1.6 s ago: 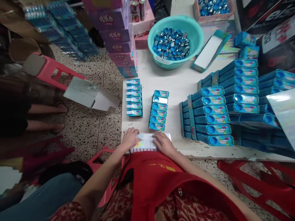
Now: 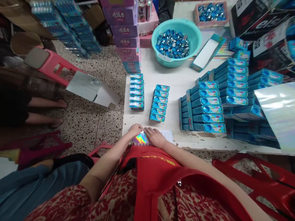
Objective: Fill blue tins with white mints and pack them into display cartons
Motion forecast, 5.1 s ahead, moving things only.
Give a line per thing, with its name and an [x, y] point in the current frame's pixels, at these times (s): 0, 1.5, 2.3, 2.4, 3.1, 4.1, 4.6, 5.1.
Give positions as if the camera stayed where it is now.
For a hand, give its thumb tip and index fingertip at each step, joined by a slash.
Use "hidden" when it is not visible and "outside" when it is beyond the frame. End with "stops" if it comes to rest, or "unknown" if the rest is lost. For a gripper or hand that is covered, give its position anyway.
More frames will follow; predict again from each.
partly used holographic sticker sheet: [151, 138] [153, 137] [153, 137] [153, 137] [152, 137] [157, 131] stops
holographic sticker strip: hidden [153, 117] [161, 116] [162, 117] [162, 117] hidden hidden hidden
holographic sticker strip: hidden hidden hidden hidden hidden [156, 117] [160, 109] [162, 110]
left hand: [141, 130]/[143, 130] [150, 115]/[150, 113] [152, 121]/[152, 116] [146, 129]/[144, 126] [139, 130]/[139, 131] [154, 118]/[154, 118] [155, 108]/[157, 106] [156, 117]/[155, 113]
right hand: [149, 137]/[143, 131] [159, 116]/[159, 117] [167, 119]/[170, 116] [164, 124]/[165, 122] [144, 135]/[141, 135] [160, 116]/[160, 118] [165, 109]/[167, 109] [168, 108]/[171, 106]

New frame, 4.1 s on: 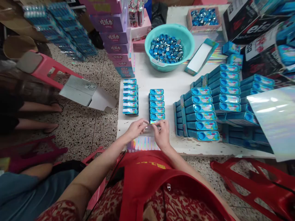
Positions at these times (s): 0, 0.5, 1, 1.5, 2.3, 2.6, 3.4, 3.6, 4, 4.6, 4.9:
holographic sticker strip: [149, 124] [155, 116] [156, 117] [157, 117] [157, 117] [157, 117] hidden hidden hidden hidden hidden
holographic sticker strip: hidden hidden hidden hidden [133, 138] [136, 136] [154, 109] [155, 110] stops
left hand: [147, 125]/[148, 125] [150, 115]/[151, 112] [151, 124]/[150, 119] [132, 137]/[133, 139] [133, 135]/[133, 137] [134, 131]/[136, 131] [149, 108]/[150, 106] [147, 110]/[148, 107] [143, 121]/[144, 118] [130, 137]/[130, 138] [130, 136]/[130, 138]
right hand: [154, 124]/[154, 126] [159, 115]/[162, 115] [162, 114]/[166, 112] [140, 134]/[137, 133] [134, 139]/[134, 140] [139, 135]/[139, 137] [159, 109]/[160, 109] [159, 108]/[164, 106] [165, 110]/[168, 107] [134, 139]/[131, 137] [134, 140]/[130, 139]

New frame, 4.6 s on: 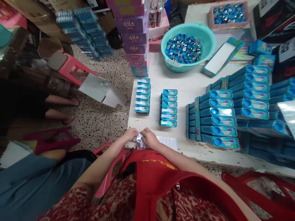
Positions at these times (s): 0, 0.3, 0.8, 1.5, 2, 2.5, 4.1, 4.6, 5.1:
partly used holographic sticker sheet: [156, 142] [156, 143] [158, 143] [157, 142] [157, 142] [157, 142] [223, 178] hidden hidden
full holographic sticker sheet: [289, 115] [289, 115] [289, 115] [289, 115] [289, 115] [289, 115] [289, 115] [289, 115] outside
holographic sticker strip: hidden hidden [139, 134] [164, 109] [165, 103] [168, 103] hidden hidden hidden
left hand: [139, 134]/[139, 135] [139, 133]/[139, 135] [138, 132]/[139, 134] [161, 108]/[162, 109] [159, 102]/[160, 99] [159, 110]/[160, 109] unknown
right hand: [143, 137]/[140, 134] [143, 138]/[139, 136] [140, 137]/[140, 137] [167, 108]/[167, 109] [171, 103]/[174, 101] [175, 107]/[179, 101] [247, 196]/[243, 194] unknown

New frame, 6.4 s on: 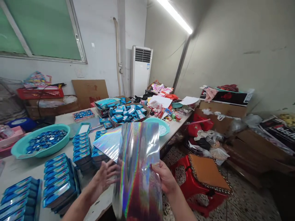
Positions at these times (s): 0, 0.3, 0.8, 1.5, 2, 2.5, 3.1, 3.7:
full holographic sticker sheet: [138, 171] [142, 176] [147, 186] [154, 197] [137, 199] outside outside outside
left hand: [106, 161]/[114, 161] [122, 169]/[118, 175] [126, 189]/[127, 178] [145, 202]/[141, 174] [154, 199]/[155, 198] outside outside outside
right hand: [151, 163]/[147, 159] [161, 174]/[162, 165] [168, 179]/[171, 165] [164, 194]/[163, 184] [159, 196]/[159, 194] [121, 201]/[120, 203] outside outside

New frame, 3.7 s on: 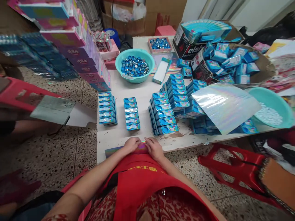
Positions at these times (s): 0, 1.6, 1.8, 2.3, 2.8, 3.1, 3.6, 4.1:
full holographic sticker sheet: [134, 149] [117, 178] [129, 164] [131, 150] [128, 151] [127, 150] [124, 153] [124, 153]
holographic sticker strip: hidden hidden hidden hidden [138, 143] [139, 144] [130, 120] [126, 107]
left hand: [140, 142]/[141, 144] [106, 186]/[111, 182] [120, 165]/[122, 163] [134, 142]/[135, 142] [134, 141]/[135, 143] [134, 141]/[136, 141] [128, 123]/[128, 124] [122, 108]/[123, 110]
right hand: [147, 144]/[143, 139] [123, 172]/[120, 171] [134, 155]/[134, 157] [139, 141]/[139, 146] [140, 149]/[137, 145] [141, 146]/[141, 148] [131, 119]/[134, 121] [129, 106]/[130, 107]

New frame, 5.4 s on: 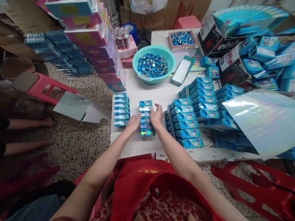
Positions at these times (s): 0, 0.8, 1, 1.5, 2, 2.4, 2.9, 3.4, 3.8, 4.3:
tray of blue tins: [147, 118] [147, 118] [147, 118] [147, 118] [147, 118] [147, 118] [146, 119] [115, 107] [116, 103] [116, 103]
full holographic sticker sheet: [137, 157] [138, 158] [138, 157] [137, 155] [137, 155] [137, 155] [137, 155] [137, 155] [137, 155] [148, 156]
holographic sticker strip: hidden hidden [149, 150] [149, 134] [141, 103] [144, 104] hidden hidden hidden hidden
right hand: [153, 110]/[153, 106] [150, 155]/[146, 151] [150, 155]/[150, 155] [152, 131]/[155, 134] [146, 102]/[146, 103] [147, 101]/[151, 100] [150, 111]/[145, 113] [115, 95]/[122, 95] [138, 134]/[137, 125] [165, 153]/[168, 157]

